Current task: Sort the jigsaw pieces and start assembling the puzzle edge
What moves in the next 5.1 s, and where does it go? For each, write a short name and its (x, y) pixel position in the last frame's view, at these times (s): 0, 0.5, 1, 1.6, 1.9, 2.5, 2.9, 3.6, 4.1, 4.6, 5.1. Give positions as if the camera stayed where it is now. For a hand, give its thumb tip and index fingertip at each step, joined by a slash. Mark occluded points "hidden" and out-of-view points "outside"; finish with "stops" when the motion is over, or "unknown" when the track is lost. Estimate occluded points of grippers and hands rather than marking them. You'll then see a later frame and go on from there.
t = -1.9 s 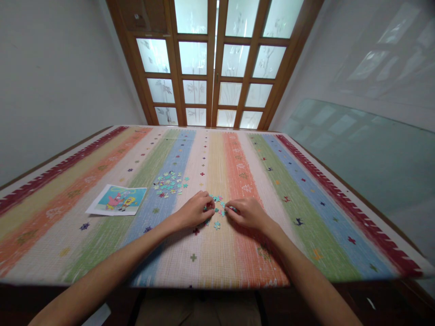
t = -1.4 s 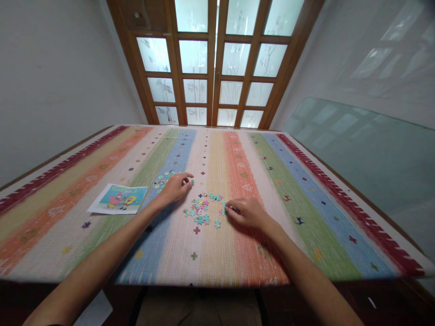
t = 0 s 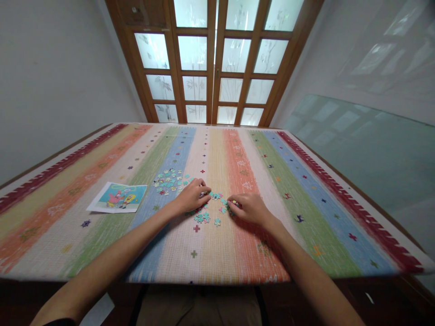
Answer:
teal jigsaw piece: (211, 194) (208, 188) (187, 169) (185, 170) (183, 171) hidden hidden hidden hidden hidden hidden
left hand: (210, 197)/(211, 196) (205, 189)/(205, 190) (184, 168)/(184, 169) (182, 169)/(181, 170) (182, 171)/(181, 171) (175, 158)/(177, 157) (193, 187)/(198, 184) (207, 200)/(213, 200) (213, 201)/(215, 201) (213, 203)/(216, 202) (216, 205)/(217, 205)

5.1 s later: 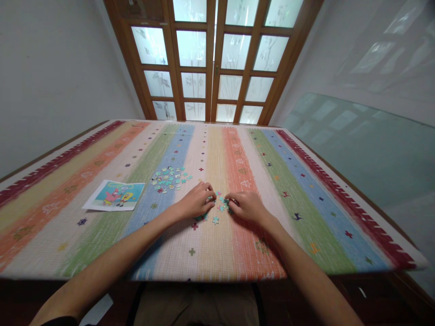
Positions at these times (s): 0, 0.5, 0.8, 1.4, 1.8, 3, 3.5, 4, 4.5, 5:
pale teal jigsaw piece: hidden hidden hidden hidden hidden (222, 200) (226, 201) (211, 197) (159, 196) (158, 200)
left hand: (214, 203)/(215, 203) (211, 203)/(212, 202) (191, 192)/(193, 193) (169, 194)/(167, 191) (167, 190)/(168, 192) (218, 207)/(220, 208) (228, 204)/(229, 202) (210, 202)/(212, 198) (158, 199)/(159, 195) (155, 204)/(158, 201)
right hand: (230, 202)/(226, 202) (230, 201)/(226, 201) (230, 202)/(225, 201) (232, 197)/(227, 196) (237, 188)/(232, 189) (237, 200)/(227, 202) (237, 197)/(231, 198) (237, 196)/(231, 197) (234, 197)/(228, 195) (235, 192)/(231, 192)

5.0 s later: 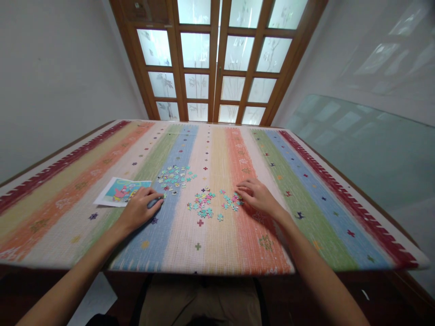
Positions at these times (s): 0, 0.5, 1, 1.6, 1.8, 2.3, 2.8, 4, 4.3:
pile of colorful jigsaw pieces: (206, 205) (206, 205) (206, 205) (206, 205) (222, 195) (227, 199) (230, 206) (208, 203) (204, 203)
left hand: (162, 201)/(164, 198) (161, 201)/(164, 199) (172, 203)/(178, 197) (229, 218)/(232, 211) (229, 218)/(231, 212) (220, 214)/(222, 209) (235, 209)/(239, 198) (192, 199)/(199, 194) (194, 199)/(201, 195)
right hand: (239, 190)/(235, 190) (246, 210)/(238, 205) (238, 223)/(233, 216) (240, 222)/(233, 211) (240, 220)/(234, 208) (241, 216)/(236, 208) (240, 214)/(235, 202) (226, 210)/(222, 197) (214, 212)/(212, 196)

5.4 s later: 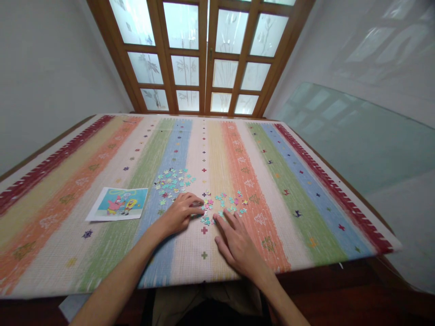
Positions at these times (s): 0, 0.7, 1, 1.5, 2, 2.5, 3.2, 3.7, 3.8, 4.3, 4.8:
left hand: (192, 211)/(205, 216) (190, 204)/(201, 202) (193, 209)/(200, 208) (196, 210)/(201, 210) (196, 211)/(201, 211) (187, 204)/(193, 199) (195, 233)/(198, 219) (195, 233)/(199, 221) (195, 234)/(199, 220) (194, 233)/(198, 223) (205, 235)/(211, 226)
right hand: (219, 237)/(214, 215) (214, 245)/(203, 229) (215, 241)/(207, 228) (217, 237)/(209, 222) (210, 222)/(208, 202) (239, 215)/(236, 197) (243, 228)/(238, 212) (242, 230)/(237, 219) (242, 228)/(237, 219) (238, 210)/(234, 210) (233, 214)/(234, 219)

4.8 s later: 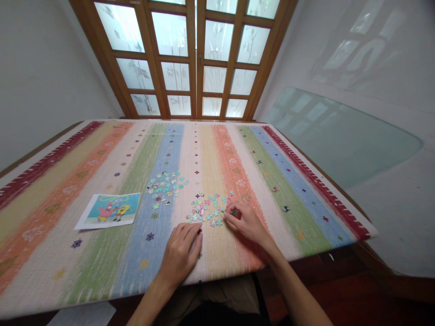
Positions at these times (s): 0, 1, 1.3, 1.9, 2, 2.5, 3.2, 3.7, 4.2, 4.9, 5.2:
turquoise green jigsaw piece: (234, 213) (172, 218) (142, 209) (146, 206) stops
left hand: (200, 235)/(205, 226) (173, 222)/(171, 220) (144, 211)/(141, 212) (152, 207)/(146, 210) (151, 208)/(146, 210) (183, 226)/(186, 221) (189, 229)/(193, 221) (191, 231)/(194, 229) (195, 232)/(198, 223) (194, 233)/(202, 226) (199, 233)/(207, 224)
right hand: (226, 213)/(228, 218) (224, 229)/(222, 230) (227, 228)/(225, 232) (228, 226)/(229, 234) (229, 226)/(229, 234) (240, 215)/(236, 211) (238, 220)/(233, 215) (237, 221)/(233, 218) (238, 220)/(235, 217) (241, 216)/(238, 208) (239, 219)/(233, 208)

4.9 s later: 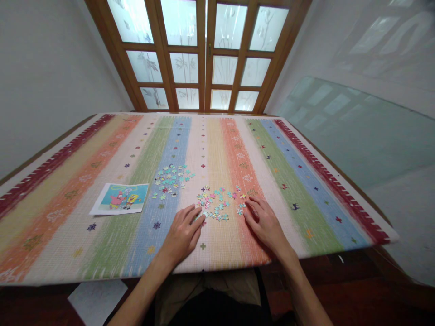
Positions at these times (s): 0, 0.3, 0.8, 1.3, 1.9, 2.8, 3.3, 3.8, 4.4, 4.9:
pile of colorful jigsaw pieces: (217, 203) (218, 203) (218, 203) (220, 203) (220, 204) (218, 202) (222, 202) (226, 201) (230, 200) (229, 205)
left hand: (199, 225)/(207, 218) (203, 225)/(211, 217) (212, 230)/(217, 215) (216, 227)/(220, 213) (208, 217)/(209, 200) (202, 209)/(202, 191) (211, 204)/(210, 186) (189, 200)/(193, 189) (207, 204)/(209, 189) (234, 228)/(223, 190)
right hand: (246, 211)/(243, 203) (244, 214)/(238, 203) (240, 214)/(233, 203) (237, 210)/(231, 198) (240, 210)/(233, 201) (238, 200)/(243, 181) (237, 205)/(238, 187) (199, 217)/(198, 198) (207, 215)/(202, 199) (244, 202)/(240, 184)

